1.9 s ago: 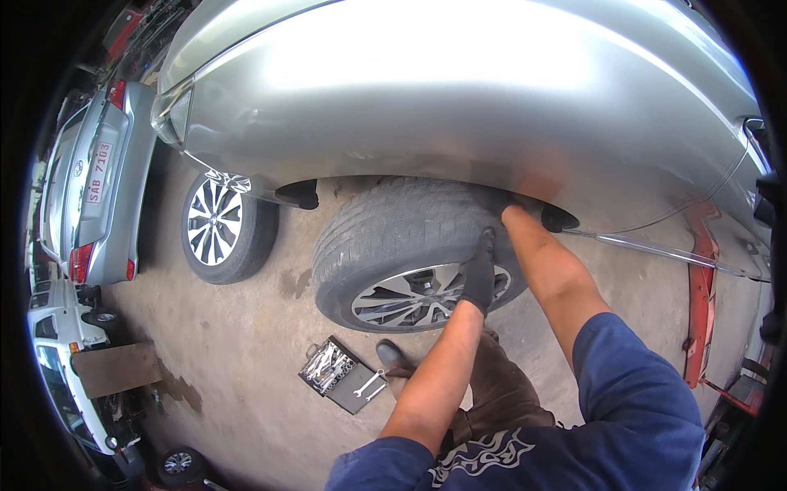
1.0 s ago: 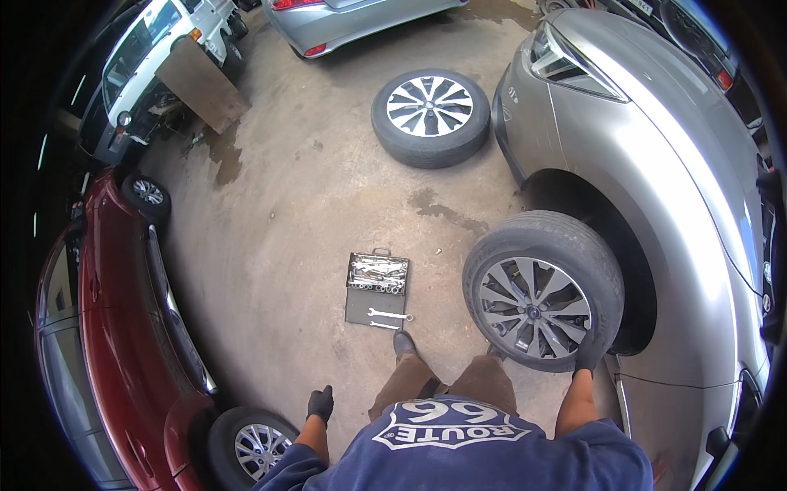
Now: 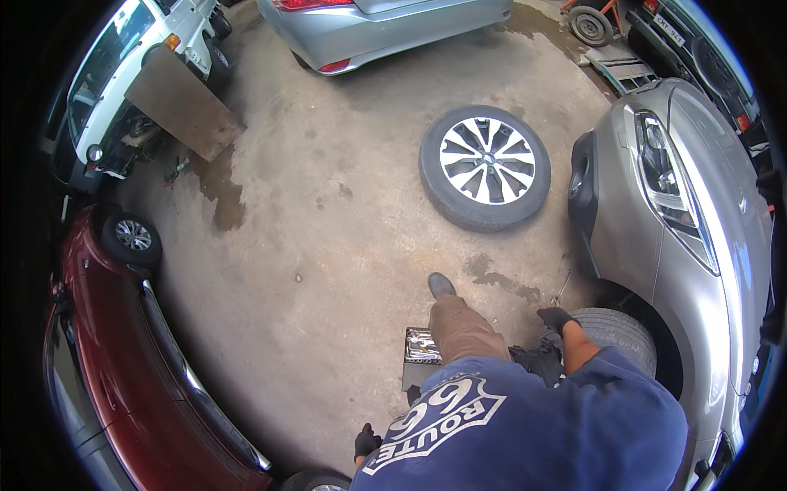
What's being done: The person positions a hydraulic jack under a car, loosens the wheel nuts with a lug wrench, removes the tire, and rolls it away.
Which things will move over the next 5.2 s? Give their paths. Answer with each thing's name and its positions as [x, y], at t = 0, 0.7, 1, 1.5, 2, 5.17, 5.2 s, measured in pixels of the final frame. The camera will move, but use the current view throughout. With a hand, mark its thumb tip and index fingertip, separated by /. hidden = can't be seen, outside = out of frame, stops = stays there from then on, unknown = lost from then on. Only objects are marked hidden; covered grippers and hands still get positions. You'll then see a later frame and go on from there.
car tire on alloy rim: [484, 167] [484, 167] [484, 167] [484, 167] [484, 167] [367, 199] [367, 204]
left hand: [380, 436]/[368, 424] [332, 305]/[334, 311] [266, 197]/[265, 206] [339, 47]/[337, 48] [429, 15]/[432, 14] [372, 222]/[379, 241] [374, 228]/[377, 245]
right hand: [538, 320]/[540, 316] [493, 194]/[497, 199] [488, 213]/[486, 220] [469, 152]/[467, 160] [492, 143]/[490, 152] [350, 173]/[339, 172] [342, 183]/[334, 181]

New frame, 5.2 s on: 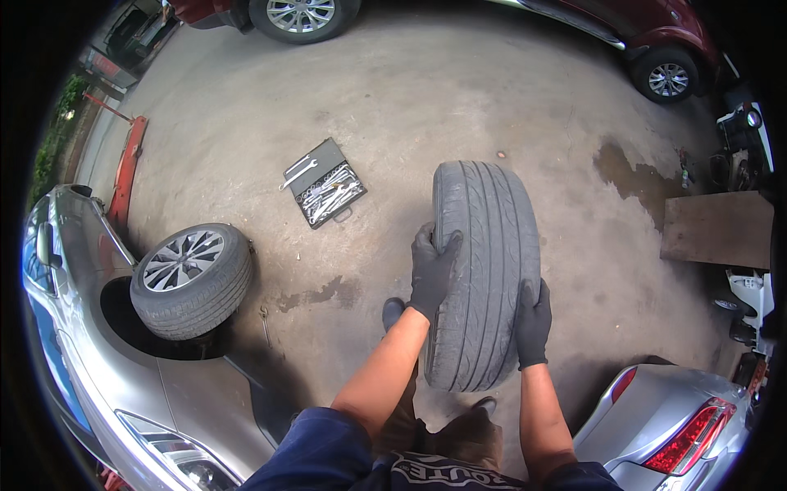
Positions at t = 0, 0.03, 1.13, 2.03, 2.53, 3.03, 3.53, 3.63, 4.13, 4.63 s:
car tire on alloy rim: [483, 273] [479, 267] [368, 77] [270, 43] [232, 41] [201, 50] [180, 51] [177, 52] [167, 58] [153, 64]
left hand: [453, 251]/[433, 237] [445, 245]/[432, 231] [374, 129]/[349, 144] [317, 48]/[298, 71] [232, 48]/[228, 69] [194, 48]/[187, 69] [174, 67]/[176, 77] [180, 64]/[181, 77] [159, 63]/[158, 76] [157, 69]/[157, 78]
right hand: [524, 288]/[538, 279] [523, 270]/[536, 265] [363, 28]/[377, 28] [269, 9]/[274, 11] [240, 29]/[251, 14] [226, 34]/[239, 31] [183, 44]/[191, 30] [175, 47]/[184, 34] [178, 43]/[187, 37] [150, 51]/[155, 47]

